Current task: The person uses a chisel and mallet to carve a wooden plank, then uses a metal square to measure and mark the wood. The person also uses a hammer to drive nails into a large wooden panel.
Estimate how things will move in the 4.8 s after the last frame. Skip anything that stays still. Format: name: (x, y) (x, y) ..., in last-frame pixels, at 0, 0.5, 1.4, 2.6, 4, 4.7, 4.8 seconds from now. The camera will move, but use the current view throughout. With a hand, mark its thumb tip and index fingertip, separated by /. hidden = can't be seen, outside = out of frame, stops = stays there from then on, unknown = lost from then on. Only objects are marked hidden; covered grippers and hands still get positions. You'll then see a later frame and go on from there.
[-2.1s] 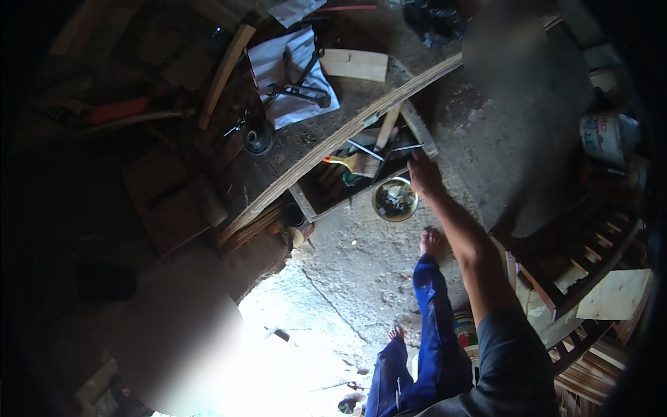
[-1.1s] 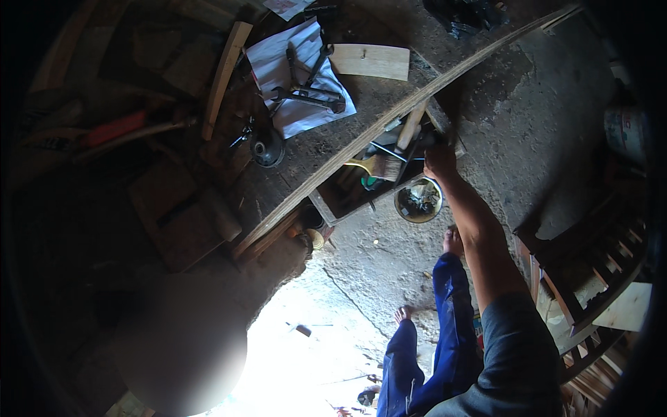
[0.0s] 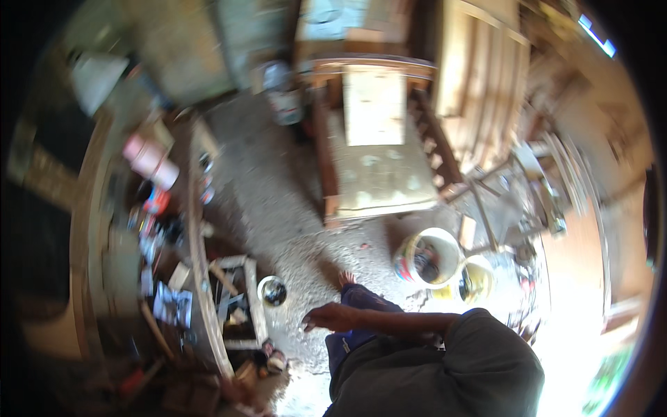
yellow-handled screwdriver: (319, 285) (414, 274) (434, 400) (533, 347) (587, 310) (564, 314) (558, 314)
shallow cardboard box of lock parts: (542, 198) (542, 198) (542, 198) (530, 217) (594, 300) (564, 314) (559, 315)
small clear plastic bag of screws: hidden hidden hidden hidden (591, 302) (562, 318) (558, 319)
left hand: (245, 375)/(231, 369) (409, 307)/(403, 310) (544, 217)/(526, 212) (528, 217)/(518, 216) (594, 291)/(591, 294) (565, 302)/(562, 306) (562, 305)/(558, 310)
right hand: (310, 325)/(304, 322) (419, 282)/(411, 280) (435, 393)/(432, 393) (534, 343)/(530, 343) (590, 306)/(587, 306) (565, 315)/(561, 319) (559, 317)/(555, 320)

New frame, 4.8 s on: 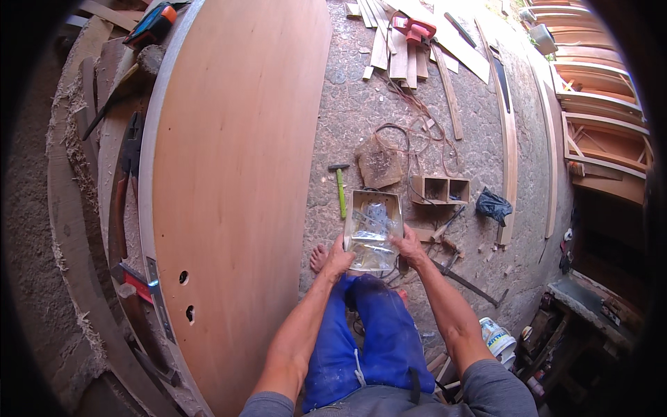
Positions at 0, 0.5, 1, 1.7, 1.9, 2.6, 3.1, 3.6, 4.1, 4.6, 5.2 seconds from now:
yellow-handled screwdriver: (402, 257) hidden hidden (407, 191) (394, 213) (382, 209) (389, 213) (390, 206) (380, 222) (375, 230) (401, 207)
shallow cardboard box of lock parts: (373, 231) (387, 177) stops
small clear plastic bag of screws: (374, 218) (386, 170) (383, 166) (391, 174) (370, 198) (356, 212) (361, 206) (362, 205) (354, 201) (354, 199) (356, 209)
left hand: (353, 255)/(349, 233) (368, 185)/(367, 168) (319, 193)/(315, 175) (340, 192)/(341, 181) (357, 190)/(366, 187) (348, 197)/(357, 201) (351, 201)/(360, 194) (362, 206)/(365, 198) (358, 196)/(359, 194) (355, 194)/(355, 194) (360, 203)/(360, 203)
right hand: (387, 236)/(386, 223) (398, 176)/(401, 170) (382, 175)/(388, 171) (397, 184)/(399, 184) (382, 208)/(384, 207) (369, 203)/(370, 204) (376, 205)/(374, 200) (374, 203)/(375, 205) (374, 206)/(374, 195) (367, 219)/(363, 204) (403, 194)/(405, 187)

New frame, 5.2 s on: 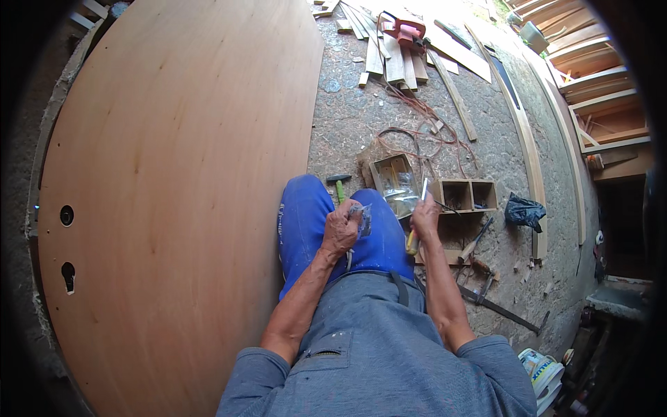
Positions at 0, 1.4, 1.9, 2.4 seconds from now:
yellow-handled screwdriver: (418, 217) (371, 226) (379, 223) (385, 216)
small clear plastic bag of screws: (360, 218) (338, 207) (352, 211) (355, 209)
left hand: (365, 210)/(365, 211) (332, 188)/(338, 192) (352, 198)/(357, 201) (355, 200)/(360, 204)
right hand: (418, 199)/(420, 191) (353, 225)/(355, 217) (359, 218)/(363, 206) (364, 208)/(362, 206)

